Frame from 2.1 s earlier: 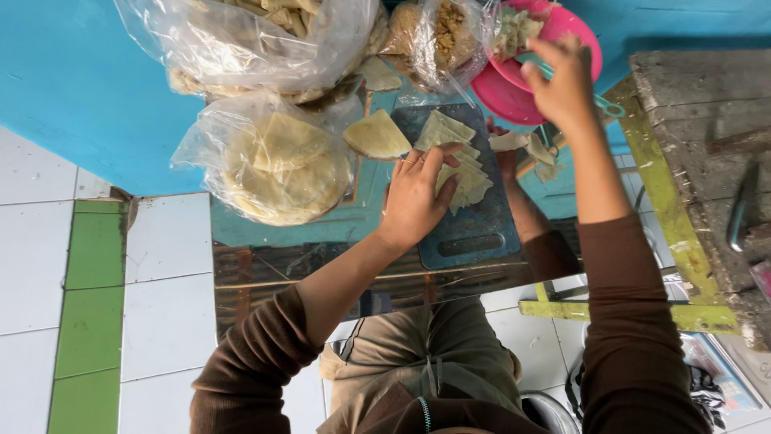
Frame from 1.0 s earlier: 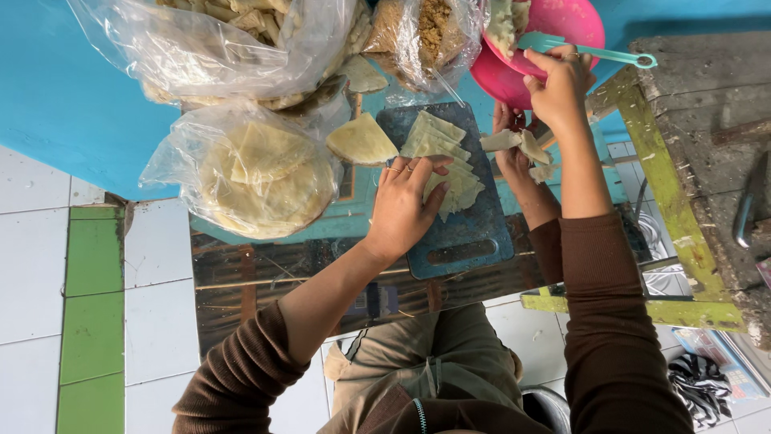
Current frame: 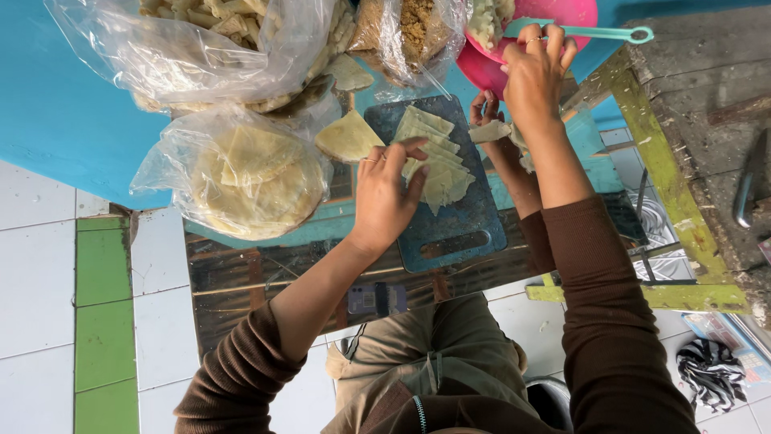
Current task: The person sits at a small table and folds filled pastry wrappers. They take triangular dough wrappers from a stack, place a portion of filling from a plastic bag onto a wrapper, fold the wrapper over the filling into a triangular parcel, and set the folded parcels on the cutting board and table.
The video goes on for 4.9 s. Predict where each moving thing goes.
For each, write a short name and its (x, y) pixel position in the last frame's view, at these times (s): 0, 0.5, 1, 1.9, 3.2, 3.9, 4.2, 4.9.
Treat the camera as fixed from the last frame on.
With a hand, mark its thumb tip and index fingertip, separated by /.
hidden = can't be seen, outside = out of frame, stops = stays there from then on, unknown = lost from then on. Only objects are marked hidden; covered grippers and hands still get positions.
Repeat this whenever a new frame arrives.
small clear plastic spoon: (432, 78) (432, 78) (426, 79) (426, 65) (456, 144) (465, 184) (484, 146) (437, 72)
left hand: (424, 171)/(422, 142) (412, 194)/(398, 183) (405, 196)/(394, 189) (404, 194)/(401, 179) (411, 197)/(399, 183) (418, 194)/(412, 182) (419, 195)/(413, 172) (423, 209)/(427, 180)
right hand: (512, 61)/(508, 64) (469, 73)/(483, 57) (425, 104)/(436, 83) (430, 74)/(429, 70) (504, 156)/(497, 149) (517, 186)/(517, 179) (540, 150)/(540, 144) (465, 172)/(479, 163)

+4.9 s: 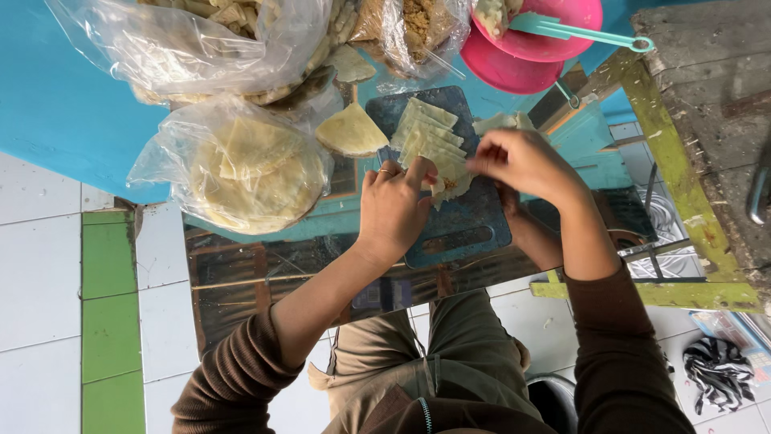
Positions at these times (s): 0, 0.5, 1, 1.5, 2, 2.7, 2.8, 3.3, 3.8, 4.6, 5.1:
triangular dough wrapper: (447, 182) (446, 184) (444, 183) (438, 176) (436, 179) (435, 174) (436, 172) (429, 161) (430, 157) (441, 152) (442, 152)
left hand: (426, 204)/(430, 175) (420, 205)/(426, 191) (424, 202)/(427, 195) (426, 181)/(423, 179) (428, 188)/(423, 180) (424, 169)/(419, 165) (423, 178)/(422, 172) (420, 159)/(410, 154) (426, 154)/(411, 138) (439, 156)/(438, 135) (453, 156)/(441, 139)
right hand: (470, 166)/(483, 157) (458, 181)/(471, 170) (449, 184)/(447, 176) (443, 185)/(446, 175) (445, 184)/(444, 172) (442, 169)/(441, 162) (444, 173)/(443, 164) (434, 160)/(438, 153) (440, 156)/(435, 147) (462, 148)/(460, 142) (468, 152)/(465, 137)

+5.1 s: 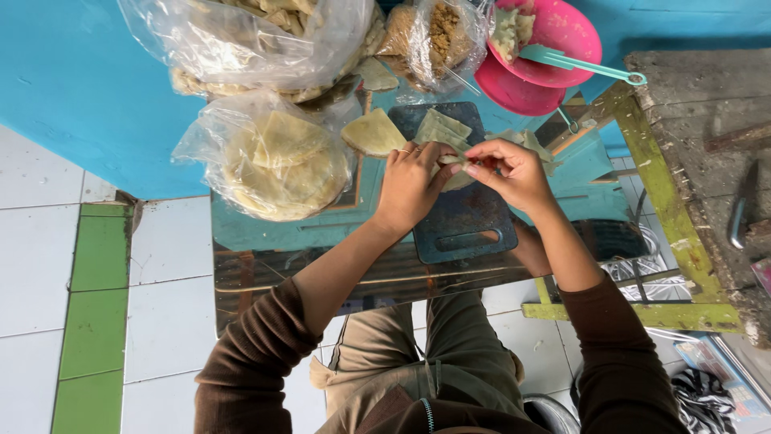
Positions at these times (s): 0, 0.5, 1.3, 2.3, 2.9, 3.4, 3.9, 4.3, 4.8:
small clear plastic spoon: (460, 81) (455, 74) (448, 64) (461, 94) (466, 176) (470, 171) (475, 77) (449, 88) (449, 88)
left hand: (461, 169)/(450, 153) (443, 178)/(428, 160) (418, 187)/(409, 181) (413, 176)/(405, 167) (418, 182)/(411, 172) (413, 181)/(406, 171) (423, 179)/(417, 174) (432, 193)/(429, 169) (421, 210)/(418, 182)
right hand: (473, 168)/(472, 153) outside (450, 73)/(450, 64) (480, 114)/(475, 106) (489, 185)/(487, 176) (501, 185)/(498, 177) (494, 92)/(491, 85) (463, 138)/(477, 137) (459, 186)/(464, 177)

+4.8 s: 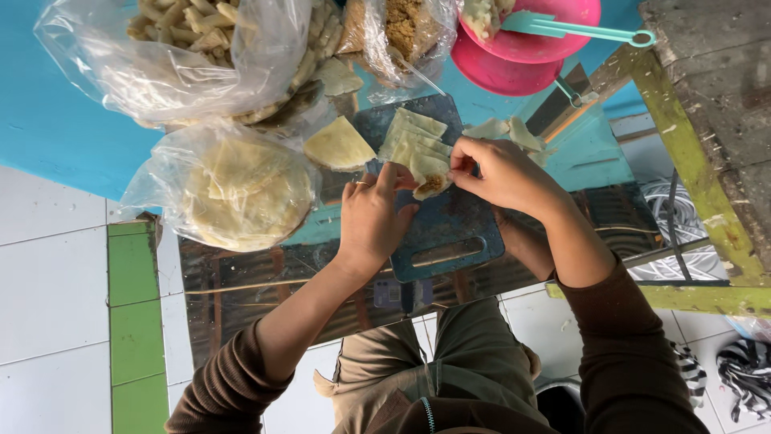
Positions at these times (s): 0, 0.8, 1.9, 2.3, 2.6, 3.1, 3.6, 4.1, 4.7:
triangular dough wrapper: (431, 180) (429, 184) (422, 180) (422, 178) (419, 177) (421, 170) (416, 164) (414, 166) (413, 155)
left hand: (415, 209)/(406, 181) (416, 196)/(420, 191) (415, 180)/(411, 176) (410, 178)/(408, 178) (415, 172)/(404, 165) (416, 163)/(404, 161) (407, 168)/(405, 161) (405, 165)/(401, 158) (399, 164)/(401, 152)
right hand: (453, 178)/(458, 167) (447, 173)/(437, 161) (435, 181)/(431, 164) (429, 176)/(433, 163) (429, 177)/(430, 168) (428, 162)/(430, 153) (419, 155)/(422, 148) (421, 163)/(422, 156) (427, 147)/(424, 142)

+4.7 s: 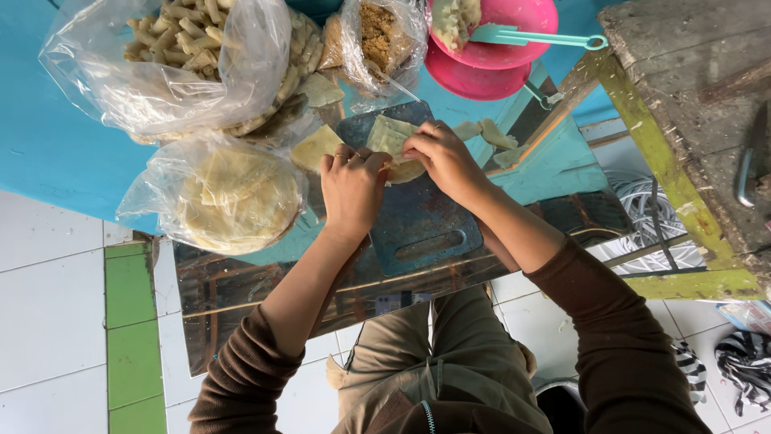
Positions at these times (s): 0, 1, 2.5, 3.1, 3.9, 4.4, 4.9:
small clear plastic spoon: (400, 88) (400, 88) hidden (399, 77) (385, 76) (394, 71) (398, 69)
left hand: (386, 171)/(387, 160) (393, 165)/(379, 152) (415, 160)/(392, 145) (397, 173)/(382, 163) stops
right hand: (411, 154)/(408, 150) (428, 146)/(414, 136) outside (406, 85)/(407, 73) (392, 80)/(390, 76) (397, 80)/(396, 73) (407, 71)/(405, 71)

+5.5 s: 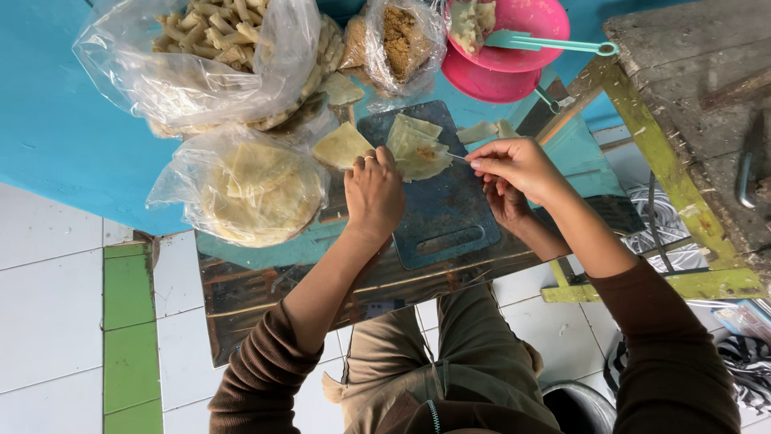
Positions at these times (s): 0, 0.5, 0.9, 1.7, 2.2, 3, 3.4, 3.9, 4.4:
small clear plastic spoon: (447, 154) (441, 160) (444, 133) (422, 89) stops
triangular dough wrapper: (424, 162) (424, 162) (424, 162) (423, 161) (418, 166) (409, 166) (411, 166) stops
left hand: (399, 172)/(384, 161) (383, 165)/(383, 150) (408, 174)/(392, 164) (411, 187)/(402, 162) (400, 186)/(404, 184) (399, 170)/(394, 166) (406, 173)/(397, 168) (404, 163)/(391, 161) (402, 162)/(399, 159)
right hand: (478, 163)/(471, 159) (473, 166)/(468, 157) (480, 139)/(478, 130) (436, 165)/(444, 153) (416, 170)/(416, 162) (409, 166)/(419, 158) (414, 174)/(418, 161) (413, 160)/(421, 150) (416, 162)/(419, 154)

